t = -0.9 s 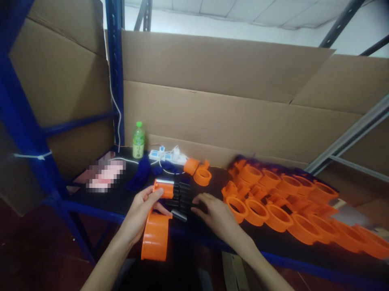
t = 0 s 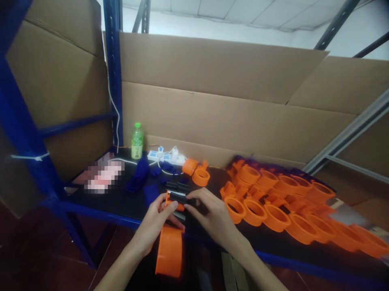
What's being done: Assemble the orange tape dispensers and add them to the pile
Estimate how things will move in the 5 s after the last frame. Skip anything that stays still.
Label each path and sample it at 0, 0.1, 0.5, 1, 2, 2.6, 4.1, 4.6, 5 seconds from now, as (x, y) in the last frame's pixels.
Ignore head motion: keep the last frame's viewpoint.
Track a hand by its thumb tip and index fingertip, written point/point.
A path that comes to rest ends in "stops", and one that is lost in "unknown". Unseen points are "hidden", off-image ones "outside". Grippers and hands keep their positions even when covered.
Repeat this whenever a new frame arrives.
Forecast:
orange tape dispenser body: (171, 240) (169, 238) (161, 239) (153, 225) (161, 234) (167, 232) (157, 223) (160, 234) (159, 233)
metal cutter blade: (177, 194) (175, 192) (166, 192) (150, 182) (154, 186) (156, 184) hidden hidden hidden
black plastic roller: (179, 199) (176, 197) (170, 198) (153, 185) (155, 190) (157, 189) hidden hidden hidden
small blue end cap: hidden hidden hidden (163, 176) (163, 192) (166, 188) (149, 184) (151, 193) (152, 203)
blue plastic side cover: (151, 192) (151, 192) (151, 192) hidden hidden hidden (163, 193) (165, 198) (169, 204)
left hand: (178, 200)/(178, 197) (177, 199)/(177, 197) (168, 192)/(169, 194) (153, 183)/(157, 185) (159, 189)/(159, 189) (165, 192)/(166, 191) (144, 183)/(151, 175) (156, 194)/(157, 177) (161, 203)/(159, 179)
right hand: (189, 203)/(188, 198) (187, 203)/(184, 199) (181, 199)/(175, 193) (160, 178)/(163, 176) (171, 199)/(165, 193) (176, 199)/(165, 192) (164, 194)/(158, 183) (167, 203)/(162, 189) (170, 210)/(168, 196)

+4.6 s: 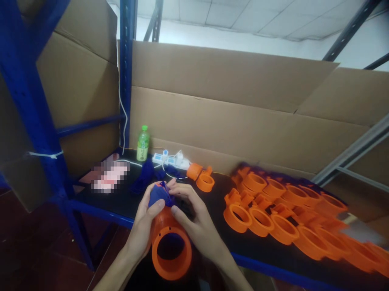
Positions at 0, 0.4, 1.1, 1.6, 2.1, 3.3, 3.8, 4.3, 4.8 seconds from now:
orange tape dispenser body: (169, 238) (167, 236) (172, 248) (175, 237) (174, 235) (228, 178) (228, 179) (233, 182) (233, 182)
orange tape dispenser body: (205, 181) (205, 181) (205, 181) (205, 181) (205, 181) (205, 181) (205, 181) (207, 182) (173, 223)
small blue end cap: (159, 196) (160, 206) (164, 218) (167, 226) (166, 227) (222, 170) (223, 170) hidden hidden
blue plastic side cover: (172, 202) (176, 208) (182, 223) (189, 233) (187, 235) hidden hidden hidden hidden
left hand: (163, 197)/(164, 181) (170, 206)/(167, 182) (172, 222)/(176, 191) (184, 235)/(177, 187) (182, 240)/(178, 192) (172, 196)/(175, 190) (178, 202)/(184, 199) (173, 200)/(182, 199) (160, 188)/(165, 185)
right hand: (174, 207)/(169, 192) (177, 214)/(175, 200) (180, 230)/(181, 210) (188, 211)/(185, 206) (185, 210)/(181, 207) (225, 175)/(229, 173) (227, 175)/(230, 171) (210, 186)/(211, 187) (180, 252)/(172, 240)

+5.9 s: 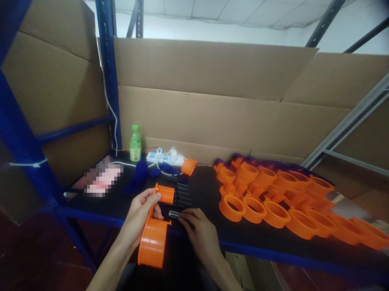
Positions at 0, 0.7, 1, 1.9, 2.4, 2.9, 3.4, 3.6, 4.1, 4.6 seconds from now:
orange tape dispenser body: (155, 233) (156, 236) (158, 239) (175, 252) (178, 257) (177, 260) (178, 263) (177, 263) (179, 268) (185, 263)
metal cutter blade: (174, 213) (177, 215) (185, 212) (195, 210) (199, 214) (200, 221) (201, 224) (201, 225) (197, 230) (203, 223)
left hand: (161, 192)/(162, 192) (162, 193)/(164, 191) (165, 194)/(167, 194) (177, 207)/(177, 201) (180, 213)/(180, 205) (183, 219)/(185, 210) (186, 223)/(186, 213) (186, 225)/(187, 213) (191, 232)/(192, 226) (190, 227)/(189, 212)
right hand: (183, 217)/(178, 215) (184, 215)/(184, 216) (187, 211)/(188, 214) (197, 215)/(196, 211) (200, 220)/(198, 218) (202, 223)/(204, 226) (205, 225)/(206, 231) (203, 226)/(204, 232) (201, 229)/(202, 235) (208, 225)/(206, 228)

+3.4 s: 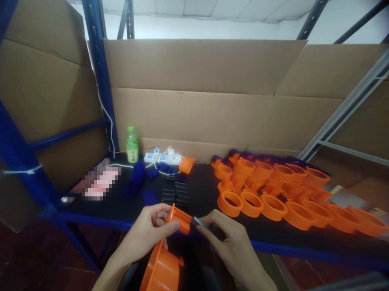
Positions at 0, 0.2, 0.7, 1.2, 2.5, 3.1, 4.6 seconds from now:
orange tape dispenser body: (163, 259) (163, 259) (166, 264) (166, 259) (161, 252) (168, 255) (165, 246)
metal cutter blade: (198, 221) (198, 222) (194, 227) (199, 220) (203, 214) (202, 215) (174, 195)
left hand: (182, 220)/(183, 211) (182, 222)/(184, 211) (187, 229)/(189, 223) (186, 225)/(186, 210) (177, 205)/(181, 204) (182, 212)/(187, 208) (172, 203)/(173, 199)
right hand: (201, 222)/(202, 227) (200, 223)/(201, 228) (198, 226)/(199, 231) (204, 222)/(203, 225) (208, 216)/(212, 226) (204, 218)/(211, 228) (184, 174)/(186, 179)

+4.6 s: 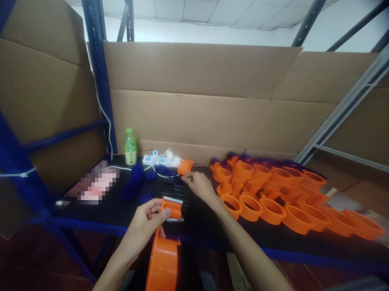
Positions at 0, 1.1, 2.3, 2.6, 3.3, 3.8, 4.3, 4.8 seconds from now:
orange tape dispenser body: (163, 253) (140, 239) (152, 237) (144, 238) (146, 240) (163, 235) (155, 246) (156, 251)
metal cutter blade: (173, 200) (152, 189) (147, 191) (147, 187) (149, 189) (148, 191) (148, 192) (153, 193)
black plastic roller: (179, 182) (176, 180) (155, 194) (149, 192) (151, 193) (153, 194) (151, 197) hidden
small blue end cap: hidden hidden hidden hidden (186, 181) (162, 187) (156, 196) (158, 199)
left hand: (171, 207)/(173, 203) (149, 193)/(150, 199) (152, 191)/(153, 195) (144, 190)/(148, 199) (146, 191)/(148, 199) (150, 193)/(154, 194) (150, 194)/(153, 194) (152, 195)/(157, 196)
right hand: (183, 177)/(186, 182) (175, 180)/(175, 178) (162, 194)/(154, 184) (185, 177)/(184, 177) (186, 178)/(188, 179) (165, 186)/(166, 186) (165, 203)/(157, 199) (169, 206)/(159, 202)

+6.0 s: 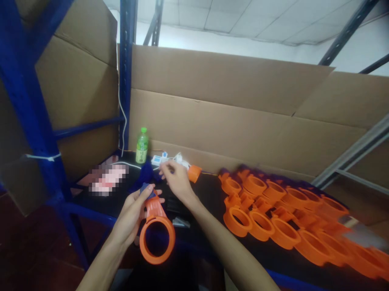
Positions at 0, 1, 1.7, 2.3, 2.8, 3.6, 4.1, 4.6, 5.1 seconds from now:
orange tape dispenser body: (156, 230) (153, 210) (165, 219) (169, 226) (167, 227) (166, 220) (232, 171) (231, 175) (236, 177)
small blue end cap: (146, 190) (129, 187) (144, 194) (153, 201) (155, 216) (151, 198) (228, 160) (227, 165) hidden
blue plastic side cover: hidden (154, 178) (167, 195) (175, 208) (180, 226) (176, 210) hidden hidden hidden
left hand: (153, 187)/(156, 187) (138, 182)/(138, 173) (152, 189)/(148, 176) (165, 200)/(155, 175) (169, 217)/(161, 182) (161, 195)/(151, 179) (164, 193)/(160, 180) (169, 197)/(169, 189) (171, 198)/(173, 193)
right hand: (161, 165)/(159, 169) (163, 177)/(161, 175) (166, 205)/(165, 190) (172, 197)/(175, 196) (174, 203)/(171, 198) (165, 244)/(167, 198) (230, 171)/(235, 164) (230, 173)/(236, 171) (202, 174)/(205, 175)

